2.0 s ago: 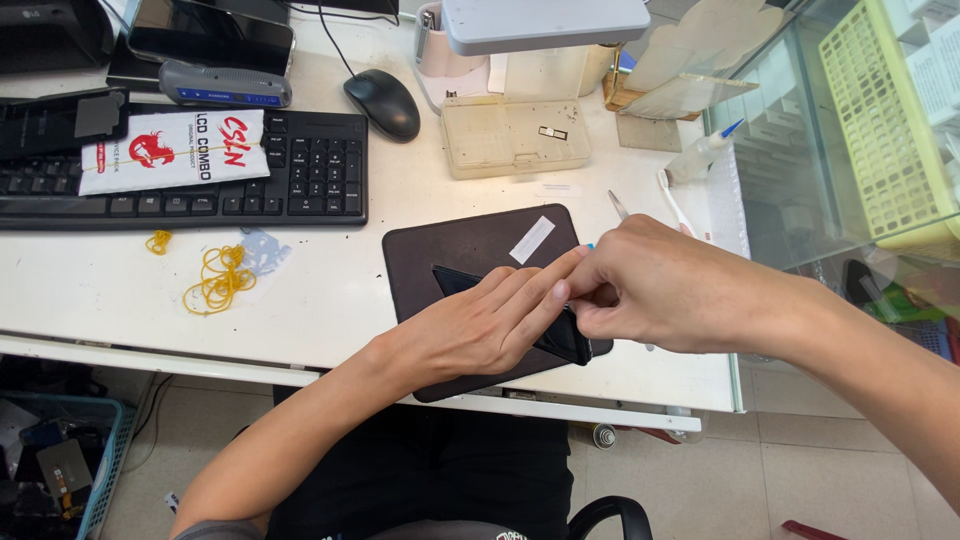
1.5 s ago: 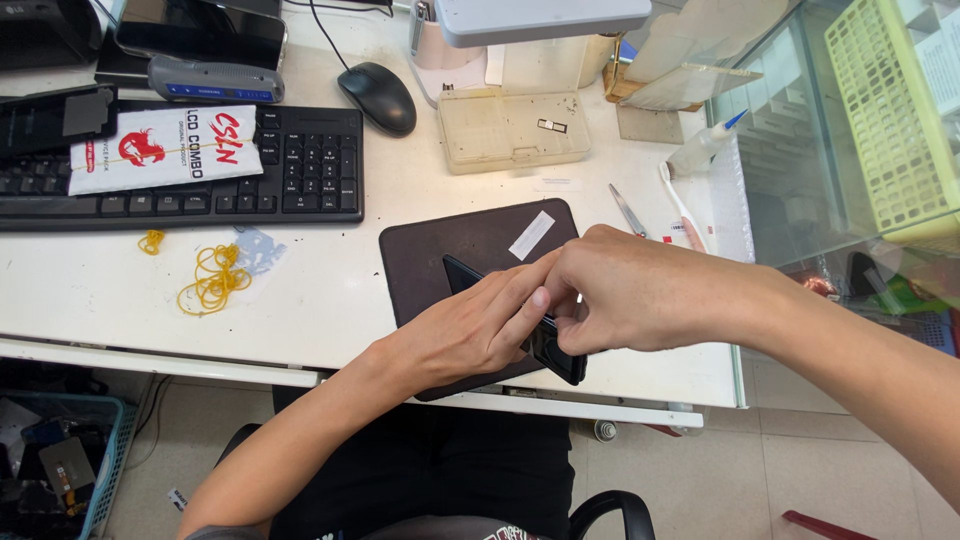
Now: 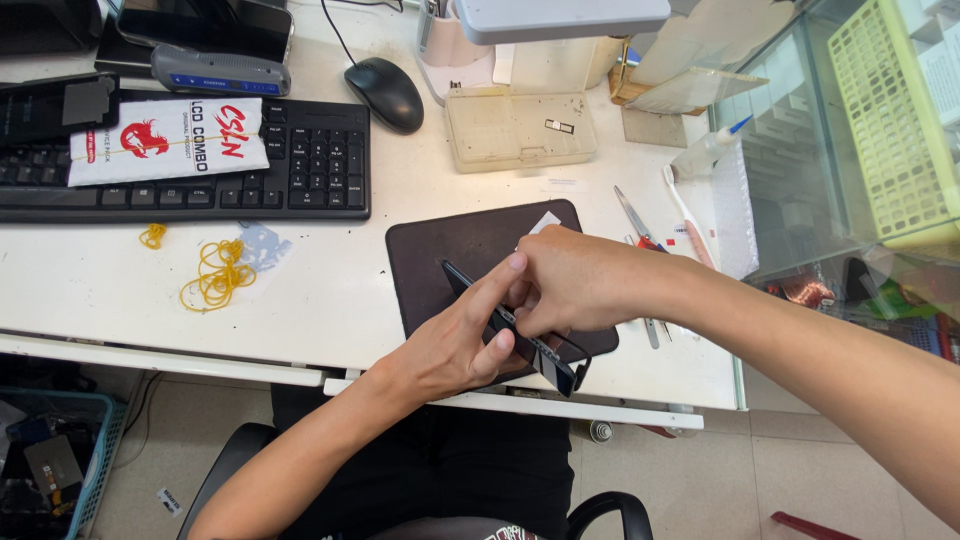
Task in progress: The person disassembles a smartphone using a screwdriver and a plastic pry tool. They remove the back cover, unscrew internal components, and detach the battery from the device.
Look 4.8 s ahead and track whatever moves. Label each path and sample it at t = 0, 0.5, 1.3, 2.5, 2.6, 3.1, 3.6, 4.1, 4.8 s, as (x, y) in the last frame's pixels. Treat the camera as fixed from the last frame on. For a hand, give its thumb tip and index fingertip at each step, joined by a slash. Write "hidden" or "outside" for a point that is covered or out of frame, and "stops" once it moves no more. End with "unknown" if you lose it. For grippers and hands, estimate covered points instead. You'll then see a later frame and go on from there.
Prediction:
smartphone body with exposed battery: (510, 326) (502, 319) (478, 314) (484, 306) (484, 296) (490, 293) (492, 288) (487, 323) (483, 341)
black plastic phone midframe: (519, 322) (505, 318) (481, 309) (484, 299) (484, 293) (489, 290) (492, 285) (487, 322) (483, 340)
left hand: (515, 337)/(517, 253) (524, 334)/(496, 321) (466, 334)/(433, 242) (459, 337)/(457, 268) (458, 320)/(453, 258) (461, 307)/(458, 256) (463, 301)/(455, 257) (420, 379)/(449, 287) (443, 395)/(447, 308)
right hand: (521, 334)/(532, 332) (514, 350)/(512, 313) (537, 351)/(530, 325) (546, 327)/(551, 309) (550, 315)/(554, 297) (553, 310)/(555, 294) (558, 292)/(561, 280) (532, 356)/(539, 339) (543, 358)/(546, 342)

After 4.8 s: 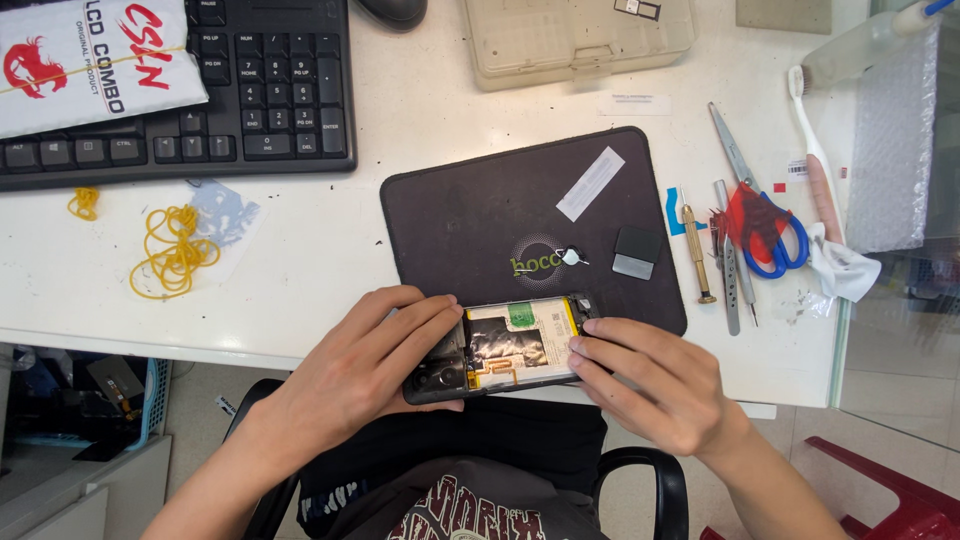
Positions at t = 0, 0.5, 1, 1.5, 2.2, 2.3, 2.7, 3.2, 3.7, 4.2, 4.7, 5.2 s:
smartphone body with exposed battery: (499, 347) (501, 344) (500, 344) (496, 343) (504, 321) (504, 321) (505, 311) (499, 311) (500, 317) (509, 312) stops
black plastic phone midframe: (499, 345) (501, 344) (500, 344) (496, 343) (504, 319) (504, 320) (505, 308) (499, 306) (500, 316) (509, 311) stops
tiny black phone side button: hidden hidden (539, 251) (585, 217) (597, 20) (586, 23) (594, 27) stops
left hand: (449, 408)/(452, 308) (424, 401)/(450, 303) (447, 396)/(445, 302) (444, 394)/(441, 296) (451, 369)/(453, 276) (452, 366)/(451, 277) (455, 347)/(447, 273) (463, 345)/(451, 268) (457, 376)/(455, 271) (448, 370)/(457, 263) (450, 375)/(459, 265) (446, 373)/(468, 265)
right hand: (575, 367)/(581, 355) (530, 278)/(529, 259) (547, 259)/(550, 251) (605, 214)/(586, 225) (609, 19)/(618, 18) (599, 17)/(603, 16) (593, 205)/(591, 166) (534, 347)/(530, 300) (544, 361)/(536, 330) (545, 351)/(541, 328) (543, 355)/(545, 341) (546, 357)/(551, 347)

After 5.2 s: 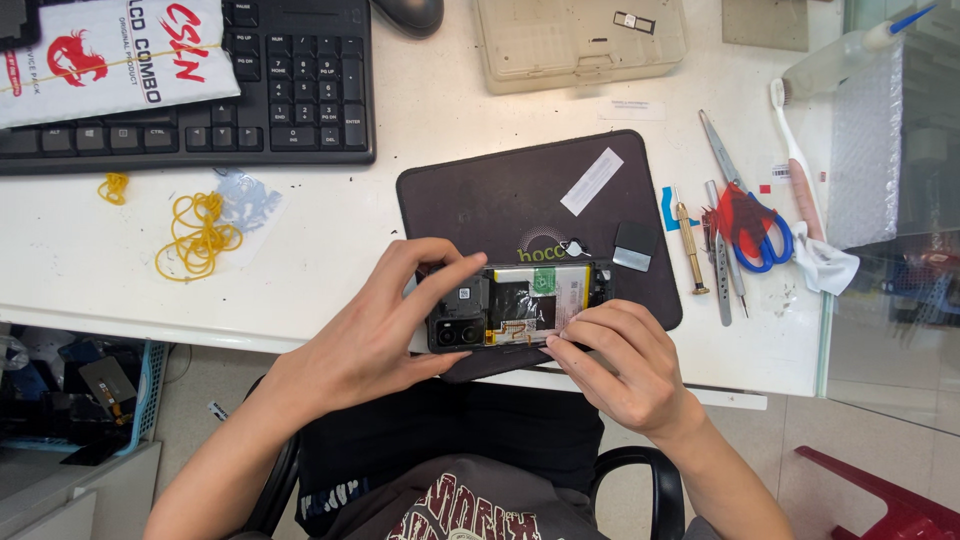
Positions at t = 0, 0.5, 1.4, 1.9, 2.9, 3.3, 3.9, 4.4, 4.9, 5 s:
smartphone body with exposed battery: (514, 306) (556, 318) (558, 330) (522, 303) (514, 302) (514, 304) (525, 307) (525, 292) (516, 273) (515, 274)
black plastic phone midframe: (514, 306) (559, 323) (565, 334) (522, 303) (514, 302) (514, 304) (525, 307) (525, 289) (518, 270) (516, 271)
tiny black phone side button: (600, 39) (600, 39) (600, 39) (600, 39) (633, 21) (647, 199) (628, 16) (602, 26) stops
left hand: (455, 363)/(480, 257) (464, 376)/(500, 358) (460, 369)/(503, 394) (466, 361)/(466, 258) (462, 361)/(458, 241) (463, 365)/(457, 246) (475, 363)/(459, 239) (478, 318)/(449, 243) (469, 260)/(454, 239) (471, 262)/(456, 238)
right hand: (549, 350)/(555, 340) (559, 354)/(560, 340) (563, 362)/(559, 353) (561, 360)/(579, 331) (639, 22)/(637, 30) (659, 194)/(641, 211) (638, 17)/(644, 16) (601, 167)/(596, 152) (540, 288)/(517, 271) (540, 288)/(518, 274)

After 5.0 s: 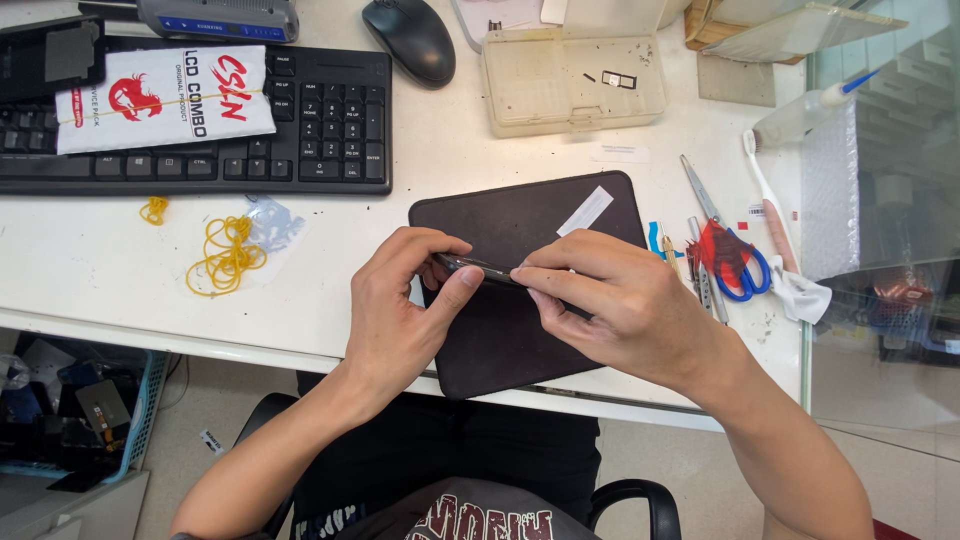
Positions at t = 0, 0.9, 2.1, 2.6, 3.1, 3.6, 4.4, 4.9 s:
smartphone body with exposed battery: (518, 280) (532, 278) (570, 268) (583, 272) (585, 283) (581, 283) (591, 277) (502, 292)
black plastic phone midframe: (519, 278) (534, 275) (578, 265) (591, 267) (595, 280) (594, 280) (610, 273) (507, 290)
left hand: (478, 270)/(465, 251) (522, 275)/(486, 205) (612, 298)/(528, 162) (616, 311)/(552, 176) (592, 312)/(576, 194) (588, 316)/(571, 192) (596, 311)/(582, 192) (519, 359)/(483, 175)
right hand: (541, 292)/(521, 276) (557, 296)/(551, 276) (610, 274)/(617, 224) (630, 273)/(617, 227) (630, 308)/(588, 247) (601, 265)/(580, 221) (599, 214)/(602, 212) (543, 416)/(555, 252)

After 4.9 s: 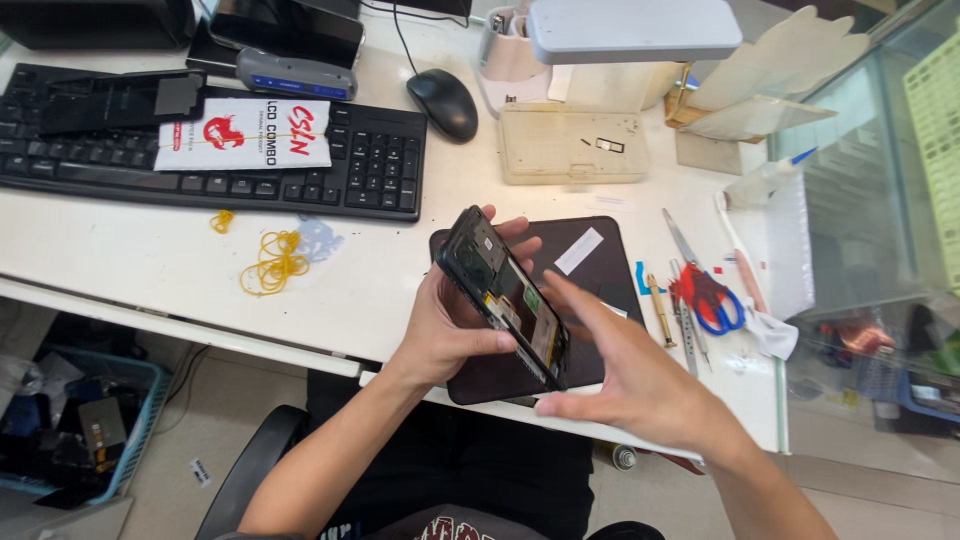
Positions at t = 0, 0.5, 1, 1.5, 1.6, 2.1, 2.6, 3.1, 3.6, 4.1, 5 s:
smartphone body with exposed battery: (504, 297) (490, 319) (484, 330) (486, 344) (482, 354) (489, 379) (491, 382) (500, 380) (505, 382) (502, 384) (515, 346)
black plastic phone midframe: (509, 295) (499, 316) (503, 325) (490, 344) (485, 357) (490, 379) (493, 381) (503, 380) (508, 381) (505, 384) (552, 319)
left hand: (516, 348)/(492, 208) (502, 378)/(484, 234) (497, 387)/(479, 239) (476, 392)/(487, 250) (461, 387)/(492, 255) (441, 393)/(497, 322) (455, 409)/(502, 337) (465, 417)/(505, 335) (471, 411)/(511, 331) (475, 408)/(507, 342) (528, 358)/(513, 287)
right hand: (536, 405)/(548, 271) (530, 413)/(541, 290) (533, 414)/(543, 292) (518, 446)/(527, 316) (522, 413)/(526, 324) (492, 352)/(463, 332) (480, 356)/(467, 331) (486, 356)/(478, 335) (494, 354)/(490, 340) (490, 356)/(491, 340) (571, 388)/(532, 319)

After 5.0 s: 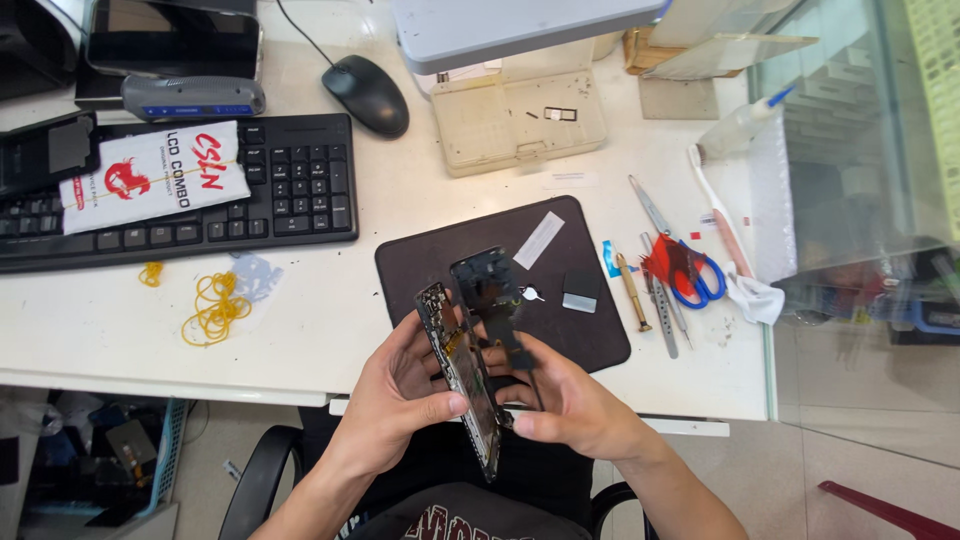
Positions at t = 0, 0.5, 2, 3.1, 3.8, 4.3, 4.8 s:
smartphone body with exposed battery: (459, 378) (456, 362) (441, 406) (444, 402) (450, 388) (427, 389) (361, 397)
black plastic phone midframe: (499, 337) (503, 325) (449, 401) (452, 396) (475, 359) (479, 347) (457, 327)
left hand: (467, 399)/(457, 302) (457, 394)/(451, 293) (411, 448)/(468, 343) (410, 436)/(466, 338) (461, 417)/(430, 304) (438, 424)/(415, 306) (369, 426)/(350, 316)
right hand: (519, 422)/(483, 333) (511, 400)/(501, 324) (437, 388)/(429, 369) (447, 370)/(443, 356) (460, 451)/(468, 337) (483, 414)/(470, 336) (493, 392)/(456, 290)

